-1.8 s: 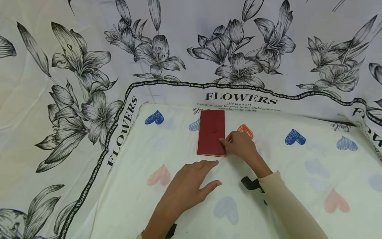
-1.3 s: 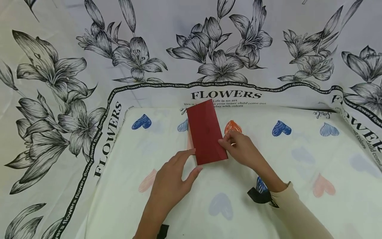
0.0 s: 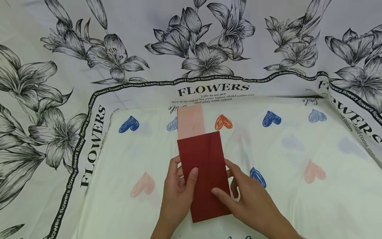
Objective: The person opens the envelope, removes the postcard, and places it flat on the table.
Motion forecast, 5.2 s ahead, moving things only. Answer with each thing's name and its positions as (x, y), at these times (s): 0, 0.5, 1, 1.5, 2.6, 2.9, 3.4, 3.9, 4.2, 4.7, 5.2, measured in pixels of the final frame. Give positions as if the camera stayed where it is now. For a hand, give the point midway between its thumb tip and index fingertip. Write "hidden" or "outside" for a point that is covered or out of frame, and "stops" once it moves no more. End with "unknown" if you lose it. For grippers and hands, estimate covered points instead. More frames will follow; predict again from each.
dark red envelope: (204, 176) (203, 177) (199, 175) (199, 176) (198, 178) (201, 177) (188, 176) (176, 172) (173, 173) (174, 173) (176, 174)
small green postcard with four large characters: hidden hidden hidden (218, 180) (217, 183) (220, 181) (219, 180) (231, 166) (233, 149) (230, 139) (229, 138)
left hand: (189, 162) (192, 165) (187, 164) (184, 165) (182, 165) (186, 168) (173, 164) (160, 163) (156, 163) (158, 163) (160, 163)
right hand: (212, 177) (212, 174) (214, 177) (223, 177) (225, 179) (219, 182) (230, 173) (246, 157) (246, 141) (238, 129) (237, 130)

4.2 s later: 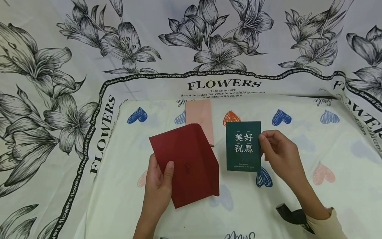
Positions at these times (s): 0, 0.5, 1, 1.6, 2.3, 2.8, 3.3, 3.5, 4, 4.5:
dark red envelope: (183, 166) (185, 166) (186, 167) (187, 169) (194, 168) (200, 172) (200, 172) (201, 173) (203, 174) (195, 174)
small green postcard with four large characters: (244, 146) (239, 136) (238, 135) (237, 137) stops
left hand: (166, 155) (168, 156) (170, 156) (171, 156) (176, 155) (189, 161) (189, 166) (188, 166) (189, 168) (182, 163)
right hand: (257, 138) (248, 127) (246, 128) (245, 131) (218, 157) (209, 169) (208, 169) (208, 170) (208, 169) (198, 170)

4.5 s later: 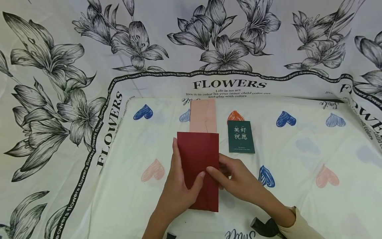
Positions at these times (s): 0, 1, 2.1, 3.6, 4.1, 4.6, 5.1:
dark red envelope: (199, 170) (159, 177) (155, 180) (153, 185) stops
pink envelope: (203, 121) (203, 121) (203, 121) (204, 121) (211, 118) (215, 120) (209, 132)
left hand: (187, 158) (152, 160) (147, 165) (156, 166) (158, 166) (163, 162) (177, 160)
right hand: (202, 166) (203, 162) (205, 163) (211, 126) (215, 123) (220, 130) (218, 152)

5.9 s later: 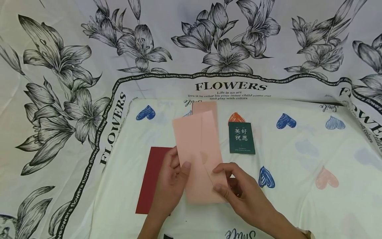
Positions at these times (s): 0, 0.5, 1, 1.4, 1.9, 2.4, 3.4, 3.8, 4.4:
larger green postcard with three lines of text: hidden hidden hidden hidden (219, 160) (216, 160) (219, 165) (220, 166) (222, 169)
left hand: (182, 155) (183, 158) (190, 161) (189, 162) (186, 161) (182, 159) (187, 159) (188, 161) (187, 158)
right hand: (212, 180) (212, 174) (214, 162) (216, 163) (224, 164) (234, 157) (220, 169) (218, 170) (225, 167)

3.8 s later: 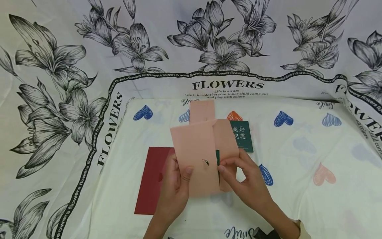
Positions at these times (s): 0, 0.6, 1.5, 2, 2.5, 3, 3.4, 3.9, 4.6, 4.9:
pink envelope: (202, 159) (199, 159) (196, 158) (195, 159) (192, 159) (193, 161) (194, 163) stops
larger green postcard with three lines of text: (218, 165) (220, 168) (226, 161) (229, 159) (251, 148) (272, 138) (274, 135) (270, 135) stops
left hand: (186, 160) (185, 157) (182, 156) (182, 156) (177, 157) (177, 157) (178, 156) stops
right hand: (216, 169) (222, 167) (238, 156) (244, 155) (269, 143) (287, 132) (288, 128) (281, 128) (278, 131) (278, 132)

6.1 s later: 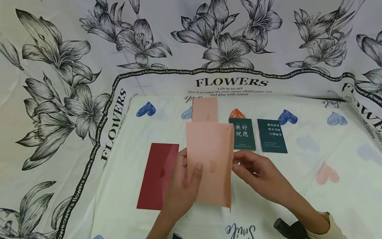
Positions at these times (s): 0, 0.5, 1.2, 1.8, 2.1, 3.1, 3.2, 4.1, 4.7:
pink envelope: (208, 164) (210, 167) (209, 168) (210, 169) (209, 169) (165, 169) (163, 170) (158, 174) (160, 177)
left hand: (195, 155) (200, 159) (199, 160) (198, 163) (198, 162) (155, 159) (153, 160) (148, 165) (155, 164)
right hand: (227, 165) (225, 166) (223, 168) (221, 168) (221, 168) (220, 153) (220, 153) (218, 134) (211, 129)

